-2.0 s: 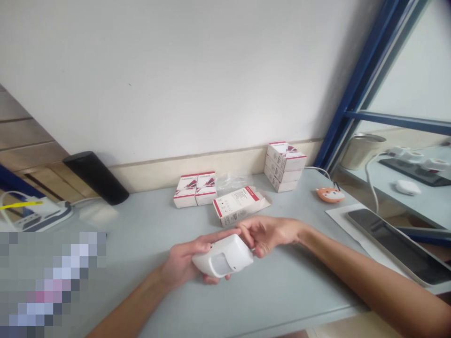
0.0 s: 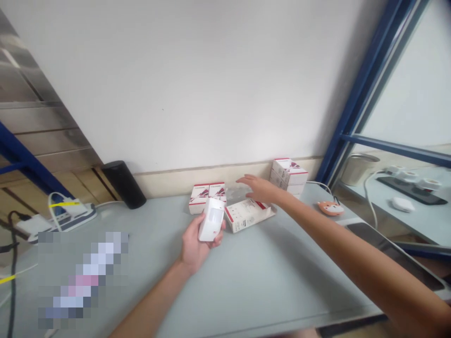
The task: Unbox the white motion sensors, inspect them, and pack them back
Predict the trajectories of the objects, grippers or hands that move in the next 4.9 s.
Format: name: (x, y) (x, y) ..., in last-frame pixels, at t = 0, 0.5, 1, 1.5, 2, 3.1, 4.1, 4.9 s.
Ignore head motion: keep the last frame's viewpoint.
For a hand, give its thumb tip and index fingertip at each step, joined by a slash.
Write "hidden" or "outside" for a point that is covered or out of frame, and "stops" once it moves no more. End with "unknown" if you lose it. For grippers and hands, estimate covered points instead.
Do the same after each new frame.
white motion sensor: (211, 221) (220, 225) (252, 227) (249, 224) (249, 224) (240, 214) (242, 198) (238, 198)
clear plastic bag: (237, 192) (261, 172) (269, 185) (262, 185) (259, 185) (249, 189) (248, 186) (241, 192)
left hand: (207, 214)/(220, 214) (219, 218)/(229, 212) (254, 226)/(251, 208) (250, 224)/(246, 203) (246, 220)/(242, 204) (233, 206)/(240, 205) (239, 208)/(235, 197) (238, 208)/(234, 199)
right hand: (248, 193)/(238, 182) (269, 168)/(267, 164) (270, 186)/(270, 183) (266, 186)/(266, 186) (265, 186)/(267, 186) (250, 199)/(242, 204) (243, 207)/(243, 192) (239, 213)/(241, 204)

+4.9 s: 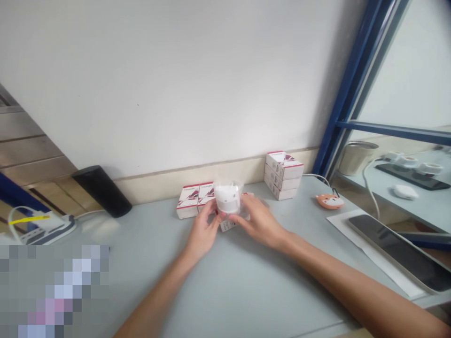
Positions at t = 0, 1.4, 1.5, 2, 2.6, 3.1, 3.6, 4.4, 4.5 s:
white motion sensor: (228, 199) (220, 203) (223, 201) (225, 205) (226, 206) (226, 203) (223, 206) (220, 203) (219, 200)
clear plastic bag: (228, 192) (218, 202) (220, 201) (225, 203) (225, 205) (226, 203) (225, 206) (222, 203) (222, 201)
left hand: (228, 211)/(224, 200) (221, 205)/(217, 187) (224, 209)/(211, 185) (218, 215)/(217, 197) (215, 204)/(213, 200) (210, 203)/(223, 202) (215, 203)/(216, 222) (212, 202)/(212, 212) (210, 201)/(211, 209)
right hand: (230, 216)/(232, 206) (236, 205)/(239, 205) (237, 202)/(241, 204) (241, 198)/(245, 203) (245, 193)/(247, 198) (247, 196)/(247, 198) (245, 196)/(247, 197) (244, 194)/(246, 192) (240, 195)/(242, 191)

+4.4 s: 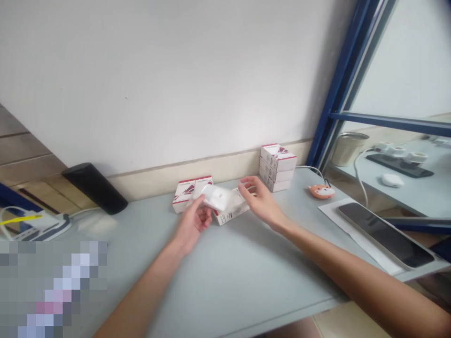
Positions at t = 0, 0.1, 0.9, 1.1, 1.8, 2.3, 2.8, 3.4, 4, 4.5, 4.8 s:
white motion sensor: (215, 197) (214, 194) (215, 197) (220, 196) (217, 204) (221, 194) (212, 206) (255, 178) (251, 188) (242, 183) (244, 180)
clear plastic bag: (217, 197) (216, 195) (215, 197) (220, 196) (215, 204) (218, 194) (211, 203) (255, 178) (251, 188) (242, 183) (244, 180)
white and red sensor box: (232, 208) (232, 208) (232, 208) (232, 208) (232, 208) (232, 208) (232, 208) (251, 202) (230, 206) (217, 200) (220, 202)
left hand: (207, 196)/(207, 206) (205, 195)/(206, 203) (209, 200)/(206, 189) (210, 203)/(200, 185) (205, 195)/(204, 200) (208, 207)/(207, 198) (198, 191)/(213, 197) (241, 204)/(238, 185) (223, 217)/(233, 202) (215, 208)/(220, 195) (220, 211)/(222, 196)
right hand: (238, 187)/(240, 185) (234, 189)/(236, 185) (232, 192)/(230, 190) (235, 191)/(235, 191) (236, 195)/(237, 200) (238, 192)/(240, 198) (223, 218)/(229, 201) (252, 197)/(250, 163) (248, 203)/(252, 179) (238, 202)/(249, 185) (241, 200)/(249, 185)

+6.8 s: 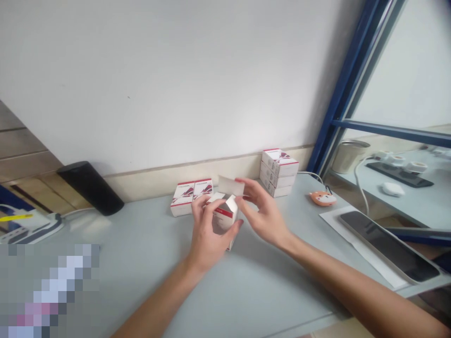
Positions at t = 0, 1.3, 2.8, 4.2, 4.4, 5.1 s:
white and red sensor box: (225, 216) (214, 216) (217, 191) (215, 193) (216, 192) (218, 191)
left hand: (233, 219)/(223, 202) (214, 205)/(203, 197) (195, 210)/(198, 195) (188, 209)/(192, 196) stops
right hand: (237, 201)/(236, 182) (226, 229)/(227, 193) (219, 202)/(214, 199) (226, 200)/(222, 192) (227, 198)/(224, 191) (229, 200)/(228, 189)

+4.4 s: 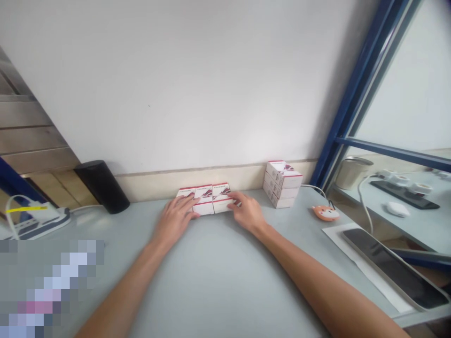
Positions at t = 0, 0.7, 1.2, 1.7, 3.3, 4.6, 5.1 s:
white and red sensor box: (221, 197) (223, 197) (221, 198) (222, 197) (184, 189) (180, 192) (180, 192)
white and red sensor box: (284, 173) (284, 173) (284, 173) (284, 173) (246, 178) (236, 183) (238, 180)
left hand: (194, 211)/(198, 199) (194, 211)/(199, 200) (200, 213)/(199, 198) (200, 212)/(198, 197) (181, 208)/(189, 193) unknown
right hand: (231, 204)/(228, 197) (233, 207)/(232, 195) (230, 207)/(229, 197) (236, 192)/(235, 181) (245, 185)/(254, 175) (249, 181)/(241, 185) (252, 178)/(242, 181)

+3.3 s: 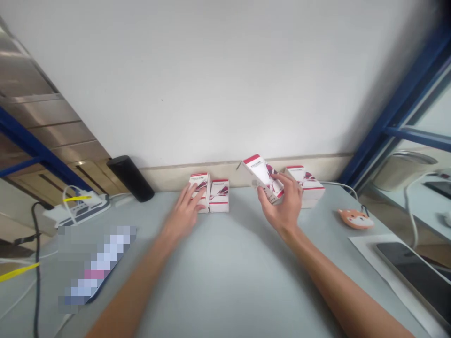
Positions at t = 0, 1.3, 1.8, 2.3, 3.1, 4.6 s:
white and red sensor box: (263, 178) (251, 183) (254, 180) (250, 183) (244, 222) (244, 224)
right hand: (261, 188)/(272, 177) (266, 183)/(257, 185) (269, 180)/(259, 181) (264, 180)/(246, 184) (271, 201)/(262, 208) (275, 231)/(267, 234)

